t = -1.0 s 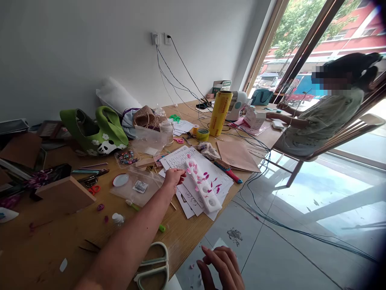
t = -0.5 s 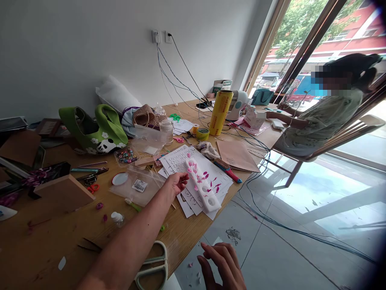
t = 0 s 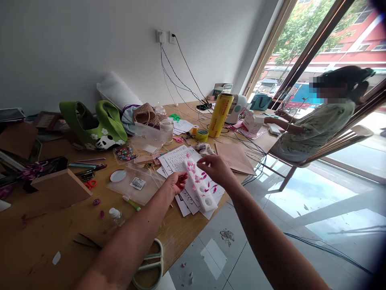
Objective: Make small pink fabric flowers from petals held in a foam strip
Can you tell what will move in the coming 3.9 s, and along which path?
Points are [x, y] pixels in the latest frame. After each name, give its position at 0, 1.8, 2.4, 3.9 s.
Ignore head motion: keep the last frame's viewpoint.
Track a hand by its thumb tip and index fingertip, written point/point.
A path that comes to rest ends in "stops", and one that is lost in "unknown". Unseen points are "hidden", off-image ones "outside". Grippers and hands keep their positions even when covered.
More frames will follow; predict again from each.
right hand: [199, 165]/[198, 166] [186, 168]/[187, 164] [187, 167]/[188, 163] [164, 184]/[169, 188]

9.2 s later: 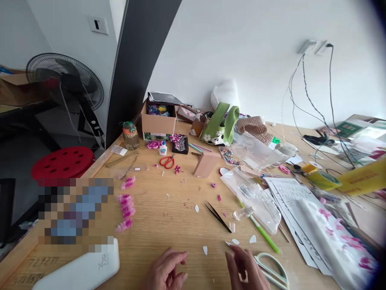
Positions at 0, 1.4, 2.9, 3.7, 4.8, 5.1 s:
pink fabric flower with pearl center: [177, 169] [177, 169] [210, 255] [210, 254] [207, 256] [207, 257]
left hand: [183, 271]/[189, 255] [182, 242]/[186, 229] [216, 265]/[211, 263] [214, 260]/[211, 264] [211, 259]/[209, 263] [209, 259]/[208, 263]
right hand: [225, 247]/[224, 241] [182, 172]/[182, 174] [214, 261]/[213, 281] [222, 261]/[218, 268] [220, 245]/[218, 258] [217, 249]/[217, 258]

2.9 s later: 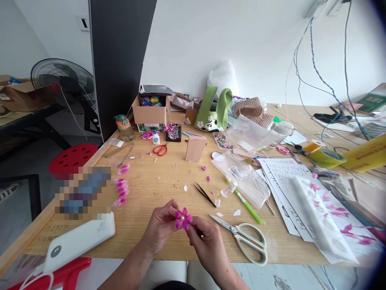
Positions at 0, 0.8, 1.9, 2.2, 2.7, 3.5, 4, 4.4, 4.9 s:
pink fabric flower with pearl center: [183, 218] [183, 217] [181, 219] [181, 220] [180, 221] [180, 223] [179, 222] [173, 203] [175, 205]
left hand: [184, 224]/[181, 223] [185, 221]/[183, 225] [183, 221]/[182, 224] [182, 221]/[182, 225] [181, 222]/[181, 225] [180, 224]/[180, 228] [181, 223]/[180, 226] [177, 207]/[177, 203] [178, 208]/[178, 205]
right hand: [186, 223]/[184, 238] [189, 220]/[190, 229] [191, 210]/[191, 222] [187, 212]/[191, 222] [187, 214]/[190, 221] [187, 209]/[193, 223] [187, 212]/[192, 221] [177, 212]/[177, 216] [175, 211]/[174, 217]

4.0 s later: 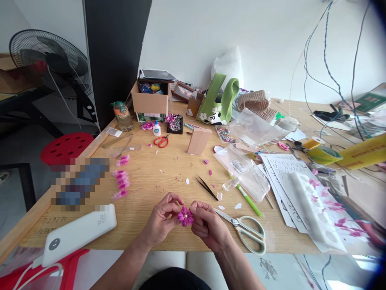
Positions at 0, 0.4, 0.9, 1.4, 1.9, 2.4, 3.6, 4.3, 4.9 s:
pink fabric flower with pearl center: [185, 216] [178, 197] [180, 199] [180, 201] [185, 202] [183, 196] [167, 151] stops
left hand: [186, 217]/[185, 220] [182, 202]/[181, 197] [183, 203]/[183, 199] [183, 204]/[182, 203] [178, 204]/[180, 209] [173, 200]/[175, 205] [167, 199]/[169, 204] stops
right hand: [193, 206]/[197, 216] [183, 207]/[181, 210] [180, 206]/[178, 211] [181, 206]/[180, 210] [187, 203]/[184, 207] [185, 195]/[184, 199] [172, 149]/[167, 151] stops

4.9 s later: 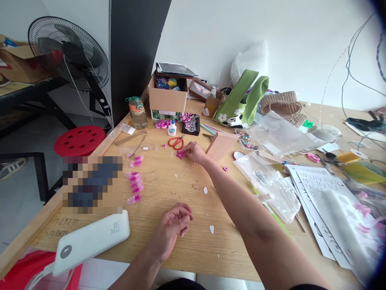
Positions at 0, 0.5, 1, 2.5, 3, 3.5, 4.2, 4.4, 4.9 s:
left hand: [190, 216]/[192, 221] [191, 216]/[192, 221] [189, 215]/[191, 214] [181, 216]/[169, 198] [188, 220]/[184, 206] [212, 245]/[220, 235] [235, 242]/[244, 231] [234, 241]/[243, 231] [236, 244]/[244, 233]
right hand: [186, 152]/[180, 152] [191, 151]/[182, 148] [234, 199]/[224, 188] unknown

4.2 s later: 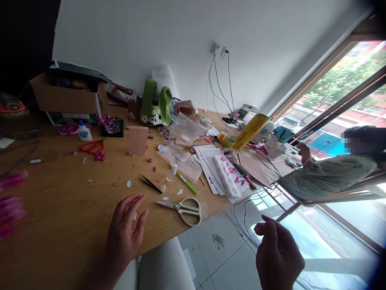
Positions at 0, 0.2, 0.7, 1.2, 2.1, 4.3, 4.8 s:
white foam strip with pink petals: [226, 177] [226, 177] [226, 177] [226, 177] [225, 160] [115, 243] [109, 242]
small magenta petal: [154, 169] [154, 169] [154, 169] [154, 169] [154, 169] [161, 178] [160, 173]
left hand: [145, 211]/[148, 196] [145, 211]/[147, 197] [146, 212]/[148, 197] [147, 211]/[149, 197] [137, 211]/[137, 195] [57, 284]/[50, 246] [51, 287]/[39, 252]
right hand: [267, 220]/[262, 219] [262, 218]/[257, 217] [256, 212]/[255, 214] [228, 191]/[240, 194] [237, 185]/[241, 181] [144, 182]/[146, 178] [148, 174]/[153, 174]

